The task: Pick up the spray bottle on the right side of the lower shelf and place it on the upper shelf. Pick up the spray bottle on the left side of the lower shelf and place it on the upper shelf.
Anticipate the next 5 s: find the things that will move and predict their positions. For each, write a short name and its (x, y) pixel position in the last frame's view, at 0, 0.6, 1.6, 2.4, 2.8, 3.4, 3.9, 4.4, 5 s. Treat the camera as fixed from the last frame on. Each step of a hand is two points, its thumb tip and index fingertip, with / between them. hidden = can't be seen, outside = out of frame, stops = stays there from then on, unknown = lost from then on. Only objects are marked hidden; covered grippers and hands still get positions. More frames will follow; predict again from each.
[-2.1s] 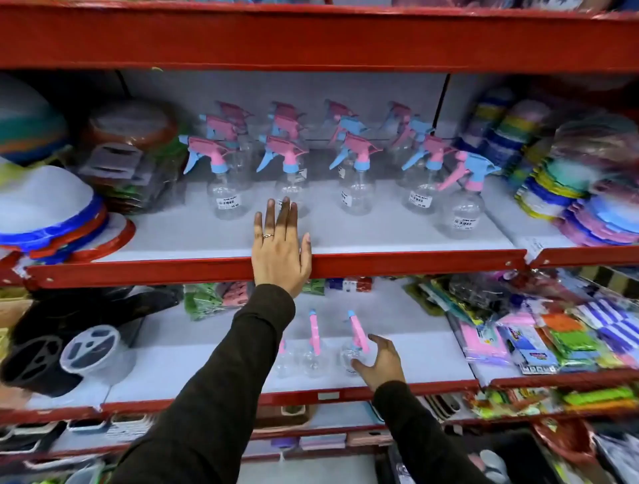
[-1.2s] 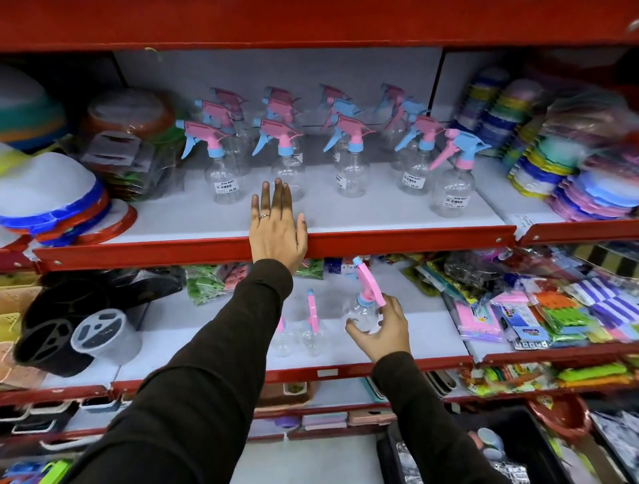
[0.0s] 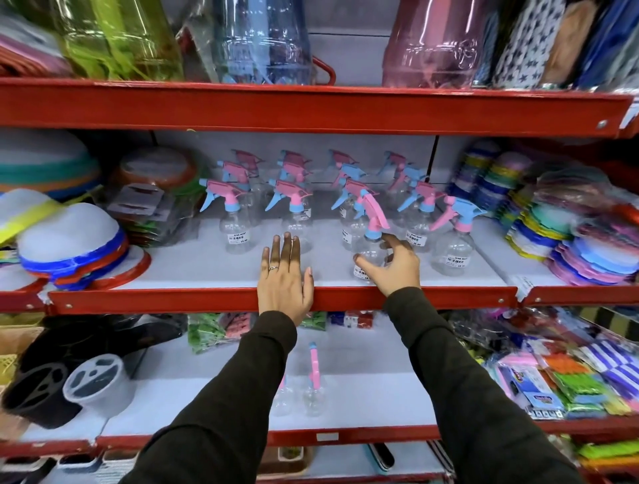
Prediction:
clear spray bottle with pink head and blue trigger: (315, 384) (315, 384) (315, 384) (315, 384) (315, 384) (314, 381) (321, 364) (314, 288) (296, 239)
left hand: (307, 269)/(291, 240) (307, 271)/(292, 243) (306, 269)/(290, 240) (304, 274)/(288, 244) (230, 268)/(213, 239) stops
right hand: (357, 256)/(375, 240) (352, 256)/(381, 242) (356, 256)/(375, 231) (347, 286)/(359, 267) (317, 371)/(329, 354) (296, 403)/(315, 382) (296, 384)/(321, 362) (288, 311)/(318, 291) (276, 258)/(306, 242)

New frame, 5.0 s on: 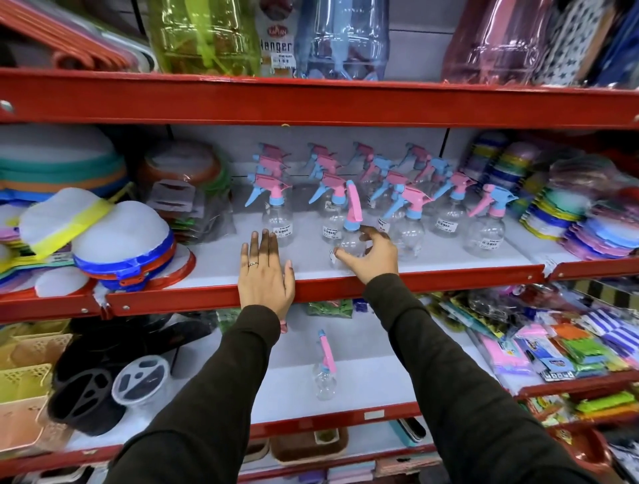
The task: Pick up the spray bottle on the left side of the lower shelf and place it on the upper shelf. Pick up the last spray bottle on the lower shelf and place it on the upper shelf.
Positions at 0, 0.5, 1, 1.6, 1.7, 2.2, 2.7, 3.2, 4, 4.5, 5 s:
clear spray bottle with pink head and blue trigger: (326, 368) (326, 368) (326, 368) (326, 368) (326, 368) (326, 368) (326, 368) (328, 364) (320, 347) (302, 262) (281, 232)
left hand: (287, 262)/(268, 237) (287, 262)/(268, 238) (287, 262)/(269, 238) (286, 263)/(268, 238) (286, 262)/(268, 239) (286, 264)/(267, 239) (266, 267)/(248, 242) (247, 266)/(229, 241) stops
right hand: (335, 249)/(358, 232) (330, 246)/(360, 234) (331, 243)/(362, 229) (338, 244)/(356, 225) (337, 244)/(355, 225) (341, 245)/(360, 225) (345, 305)/(343, 298) (315, 392)/(332, 363) (302, 375)/(323, 347) (286, 291)/(308, 266) (268, 255)/(292, 234)

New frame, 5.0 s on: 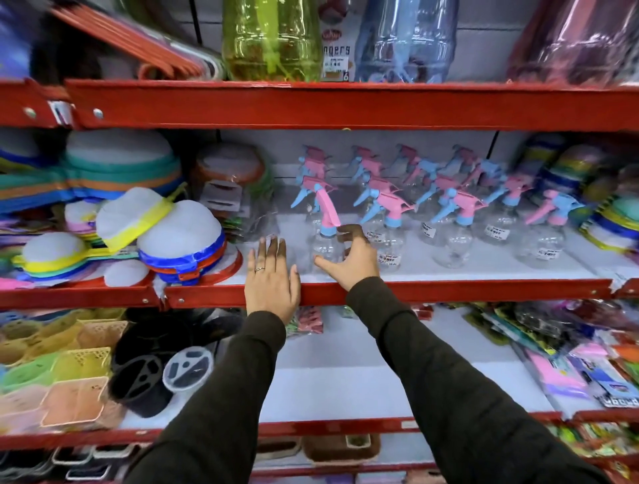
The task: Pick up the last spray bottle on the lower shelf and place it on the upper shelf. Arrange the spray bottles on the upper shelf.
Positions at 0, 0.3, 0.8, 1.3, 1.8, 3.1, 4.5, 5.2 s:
left hand: (292, 267)/(278, 245) (292, 267)/(278, 244) (294, 268)/(279, 244) (296, 267)/(280, 246) (307, 240)/(313, 247) (385, 245)/(372, 240) (443, 251)/(444, 243) (464, 245)/(451, 238)
right hand: (315, 257)/(338, 236) (311, 257)/(338, 236) (312, 255)/(333, 229) (314, 255)/(336, 231) (329, 252)/(343, 238) (413, 249)/(419, 236) (484, 251)/(485, 236) (479, 252)/(474, 234)

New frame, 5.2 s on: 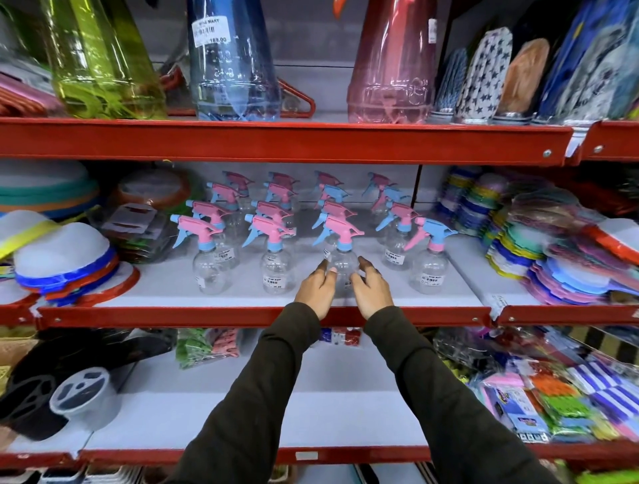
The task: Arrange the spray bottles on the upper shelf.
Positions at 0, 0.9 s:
left hand: (333, 269)/(332, 262) (364, 275)/(367, 266)
right hand: (354, 276)/(357, 259) (407, 273)/(404, 264)

